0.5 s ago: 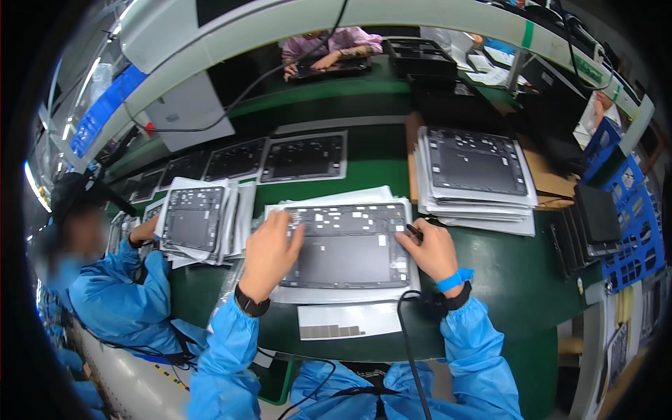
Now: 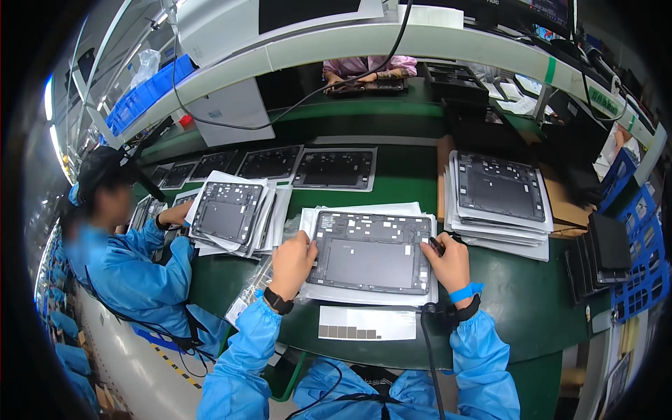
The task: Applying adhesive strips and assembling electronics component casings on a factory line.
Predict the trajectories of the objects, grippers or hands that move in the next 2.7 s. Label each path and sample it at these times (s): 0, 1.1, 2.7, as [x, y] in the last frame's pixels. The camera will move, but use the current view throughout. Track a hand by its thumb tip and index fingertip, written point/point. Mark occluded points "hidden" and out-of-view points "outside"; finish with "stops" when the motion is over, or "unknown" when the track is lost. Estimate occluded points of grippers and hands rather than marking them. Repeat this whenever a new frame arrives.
gray tablet casing with white foam sheet: [371, 252] [364, 209] [377, 183]
black tweezers: [436, 246] [444, 240] [423, 335]
left hand: [315, 245]/[306, 246] [308, 180]/[316, 186] [372, 365]/[382, 341]
right hand: [423, 245]/[438, 251] [433, 233]/[438, 240] [412, 331]/[415, 330]

